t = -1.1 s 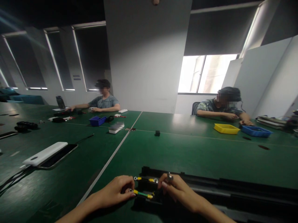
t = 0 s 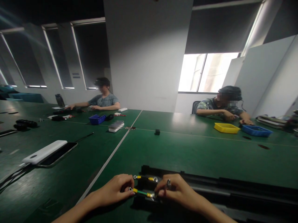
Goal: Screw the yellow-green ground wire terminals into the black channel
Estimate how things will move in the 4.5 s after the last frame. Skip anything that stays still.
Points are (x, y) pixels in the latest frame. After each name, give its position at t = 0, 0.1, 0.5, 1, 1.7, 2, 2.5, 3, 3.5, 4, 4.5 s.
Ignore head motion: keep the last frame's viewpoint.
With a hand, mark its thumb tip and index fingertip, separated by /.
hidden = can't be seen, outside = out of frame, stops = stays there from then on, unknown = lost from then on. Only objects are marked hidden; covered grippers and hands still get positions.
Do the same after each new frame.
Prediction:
small metal screwdriver: (163, 188) (165, 188) (164, 190) (165, 192) (165, 190) (166, 189) (166, 188) (166, 182) (165, 181) (163, 183) (163, 186)
right hand: (158, 194)/(155, 195) (158, 195)/(156, 195) (157, 198)/(157, 197) (158, 199)/(158, 198) (159, 197)/(157, 197) (159, 194)/(157, 197) (159, 194)/(157, 197) (161, 180)/(161, 191) (164, 178)/(162, 188) (160, 182)/(158, 189) (160, 187)/(158, 190)

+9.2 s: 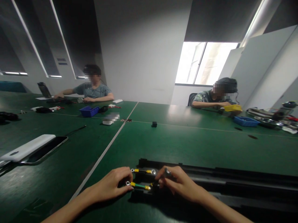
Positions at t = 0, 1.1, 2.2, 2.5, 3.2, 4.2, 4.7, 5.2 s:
right hand: (159, 180)/(157, 182) (159, 181)/(160, 187) (161, 179)/(161, 185) (161, 176)/(158, 183) (159, 176)/(159, 181) (160, 175)/(161, 183) (160, 172)/(158, 179) (160, 173)/(157, 176)

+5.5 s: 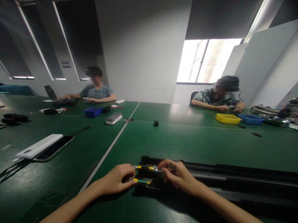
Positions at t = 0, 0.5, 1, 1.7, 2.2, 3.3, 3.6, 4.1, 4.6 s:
right hand: (161, 170)/(158, 171) (161, 169)/(158, 171) (161, 166)/(158, 173) (164, 165)/(166, 176) (162, 169)/(165, 177) (160, 174)/(163, 176) stops

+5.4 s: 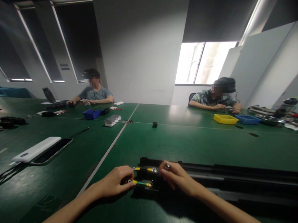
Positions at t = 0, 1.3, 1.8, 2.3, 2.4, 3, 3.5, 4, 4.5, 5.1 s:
right hand: (161, 170)/(162, 176) (161, 169)/(162, 175) (160, 173)/(160, 175) (164, 179)/(161, 175) (164, 180)/(163, 176) (167, 175)/(164, 174) (163, 173)/(162, 172) (166, 176)/(164, 174) (164, 177)/(163, 175) (165, 179)/(157, 178)

